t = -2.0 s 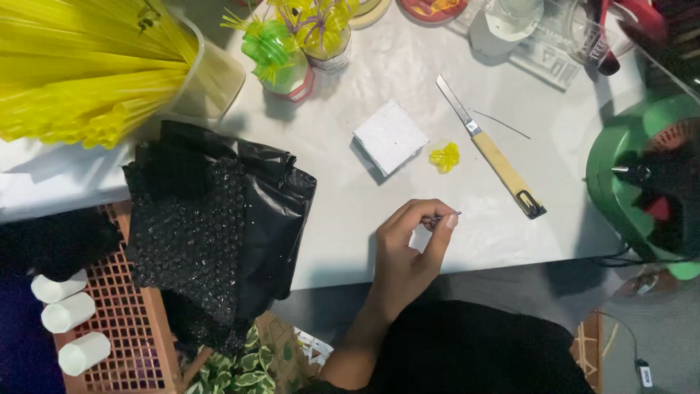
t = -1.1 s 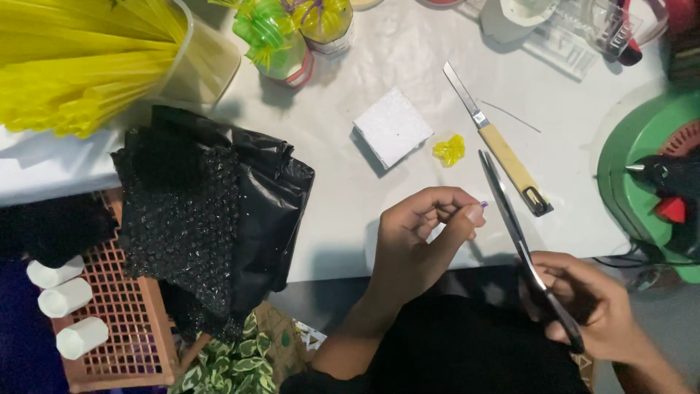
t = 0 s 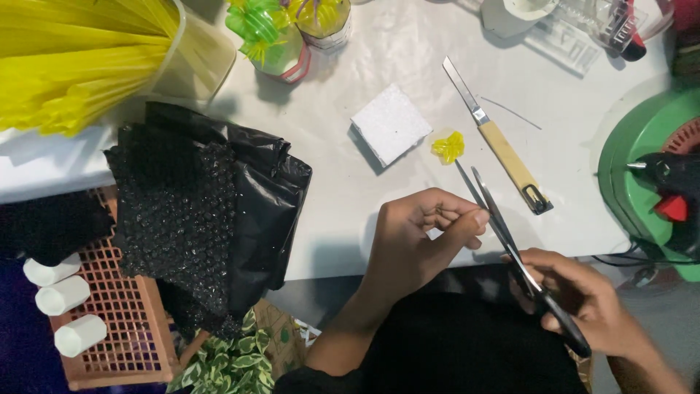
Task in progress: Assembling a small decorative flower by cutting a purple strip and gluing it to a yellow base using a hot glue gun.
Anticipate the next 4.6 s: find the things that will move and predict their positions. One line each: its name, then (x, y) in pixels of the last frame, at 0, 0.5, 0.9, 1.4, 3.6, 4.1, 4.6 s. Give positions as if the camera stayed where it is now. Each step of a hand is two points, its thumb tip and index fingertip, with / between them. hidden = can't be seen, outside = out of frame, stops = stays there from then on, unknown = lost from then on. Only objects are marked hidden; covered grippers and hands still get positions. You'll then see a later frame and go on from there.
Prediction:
black-handled scissors: (518, 260) (514, 254) (508, 251) (507, 254) hidden (630, 20) (627, 36)
left hand: (483, 219)/(480, 224) (481, 212)/(480, 216) (477, 211)/(475, 211) (476, 219)/(476, 218) (469, 221)/(470, 212) (477, 222)/(477, 221) (480, 207)/(483, 205)
right hand: (544, 322)/(523, 258) (527, 300)/(519, 254) (521, 299)/(514, 253) (508, 311)/(515, 251) unknown

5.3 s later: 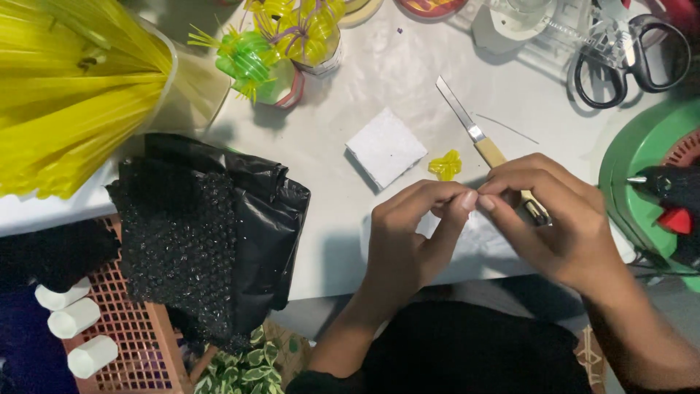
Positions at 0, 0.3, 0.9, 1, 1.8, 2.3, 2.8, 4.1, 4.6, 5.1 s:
purple fringed strip: (474, 194) (457, 193) (429, 200) (422, 200) (417, 205) (420, 205) (448, 192) (448, 208) (470, 216) (482, 222)
yellow utility knife: (490, 153) (490, 153) (490, 153) (490, 153) (551, 196) (533, 194) (509, 150) (530, 175) stops
black hot glue gun: (674, 188) (674, 188) (674, 188) (674, 188) (674, 188) (674, 188) (674, 188) (674, 188) (678, 231) (681, 267)
left hand: (468, 197)/(471, 202) (476, 192)/(476, 173) (439, 195)/(442, 194) (426, 198)/(431, 195) (414, 208)/(421, 204) (416, 207)/(425, 204) (442, 195)/(450, 194) (437, 209)/(444, 206) (465, 224)/(463, 213) (475, 229)/(478, 222)
right hand: (481, 202)/(487, 192) (479, 190)/(476, 188) (509, 172)/(494, 175) (519, 163)/(528, 157) (561, 197)/(555, 233) (529, 212)/(515, 166) (515, 173)/(523, 169) unknown

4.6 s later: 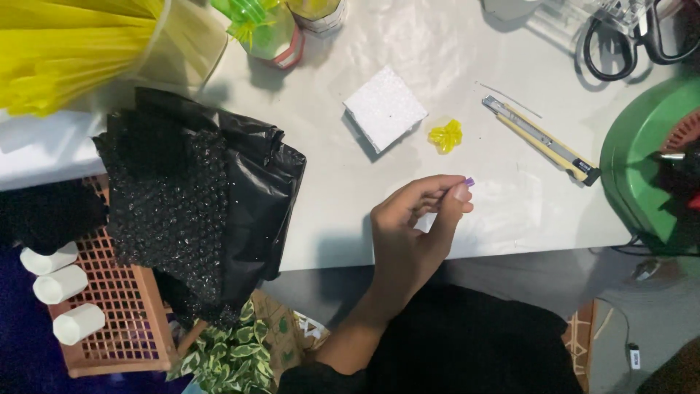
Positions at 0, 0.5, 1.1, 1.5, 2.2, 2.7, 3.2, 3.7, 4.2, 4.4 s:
purple fringed strip: (468, 183) (480, 189) (471, 190) (490, 207) (495, 213) (495, 223) (505, 218) (494, 202) (479, 192) (481, 192)
black hot glue gun: (674, 218) (675, 252) (595, 192) (627, 180) (595, 209) (593, 227) (600, 226) (626, 201) (601, 198) (593, 195)
left hand: (463, 190)/(461, 181) (473, 195)/(476, 189) (462, 199)/(466, 193) (480, 209)/(483, 202) (497, 222)/(495, 210) (506, 229)/(502, 215) (497, 224)/(504, 214) (477, 209)/(490, 204) (461, 202)/(473, 193) (462, 203)/(475, 193)

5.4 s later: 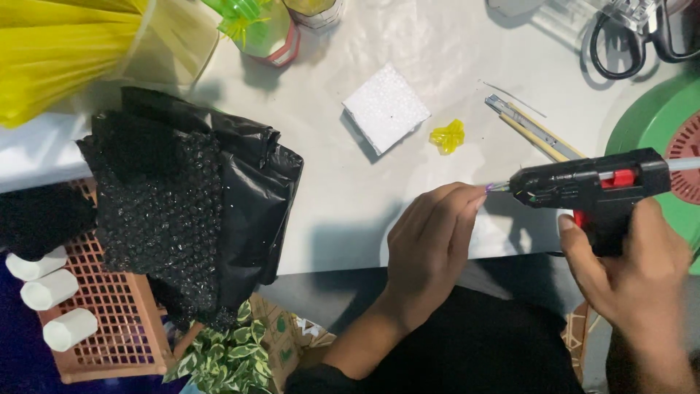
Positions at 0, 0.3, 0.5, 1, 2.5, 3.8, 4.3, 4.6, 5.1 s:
purple fringed strip: (487, 188) (486, 189) (485, 188) (482, 188) (483, 190) (492, 192) (492, 192) (469, 175) (447, 174)
black hot glue gun: (595, 188) (596, 188) (593, 187) (592, 187) (591, 184) (611, 188) (627, 181) (669, 179) outside
left hand: (471, 205)/(484, 189) (471, 203)/(482, 188) (472, 203)/(479, 188) (469, 201)/(477, 187) (470, 202)/(479, 189) (476, 202)/(481, 190) (478, 201)/(483, 190) (463, 184)/(464, 177) (437, 182)/(440, 175)
right hand: (572, 221)/(617, 225) (572, 221)/(613, 221) (571, 221)/(616, 227) (571, 222)/(609, 225) (573, 220)/(610, 223) (570, 220)/(612, 206) (581, 214)/(626, 202) unknown

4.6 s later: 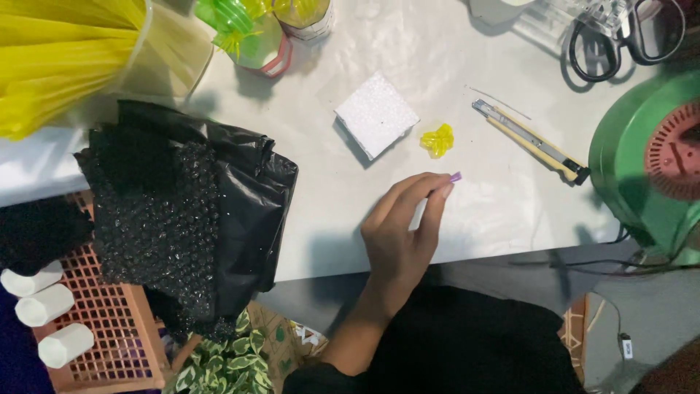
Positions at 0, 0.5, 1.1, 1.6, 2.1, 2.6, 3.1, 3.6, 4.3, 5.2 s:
purple fringed strip: (454, 177) (434, 177) (436, 176) (420, 174) (411, 171) (410, 170) (441, 194) (478, 210) stops
black hot glue gun: (648, 177) (693, 174) (676, 165) (656, 161) stops
thin metal wire: (501, 102) (501, 102) (501, 102) (501, 102) (501, 102) (503, 101) (521, 192) (523, 218) (513, 215) (510, 212)
left hand: (449, 186)/(449, 179) (424, 185)/(426, 178) (422, 186)/(427, 177) (411, 182)/(416, 176) (399, 180)/(404, 174) (398, 179)/(405, 173) (432, 201)/(432, 191) (465, 220)/(472, 207) (461, 217)/(463, 206) (466, 212)/(468, 205)

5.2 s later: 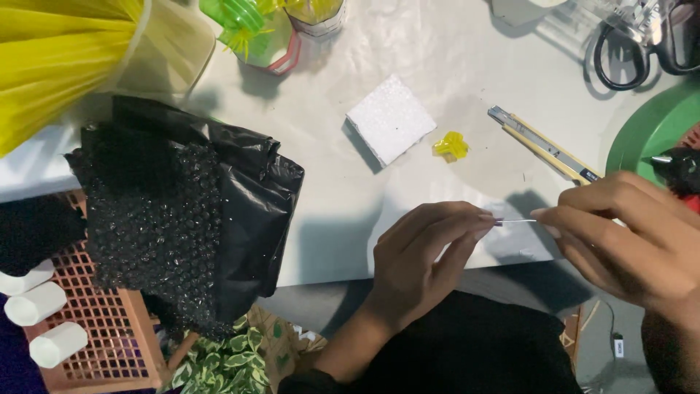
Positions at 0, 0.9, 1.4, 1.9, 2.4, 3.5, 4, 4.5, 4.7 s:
purple fringed strip: (495, 222) (493, 222) (484, 224) (481, 215) (479, 222) (469, 218) (476, 219) (478, 219) (485, 219)
thin metal wire: (525, 221) (508, 221) (498, 221) (496, 215) (510, 219) (523, 212) (492, 214) (491, 215) hidden
right hand: (552, 221)/(541, 209) (510, 222)/(513, 216) (509, 218)/(506, 210) (502, 217)/(508, 210) (505, 225)/(508, 216) (614, 209)/(584, 223) (506, 213)/(505, 209) (495, 223)/(501, 211) (496, 226)/(501, 217)

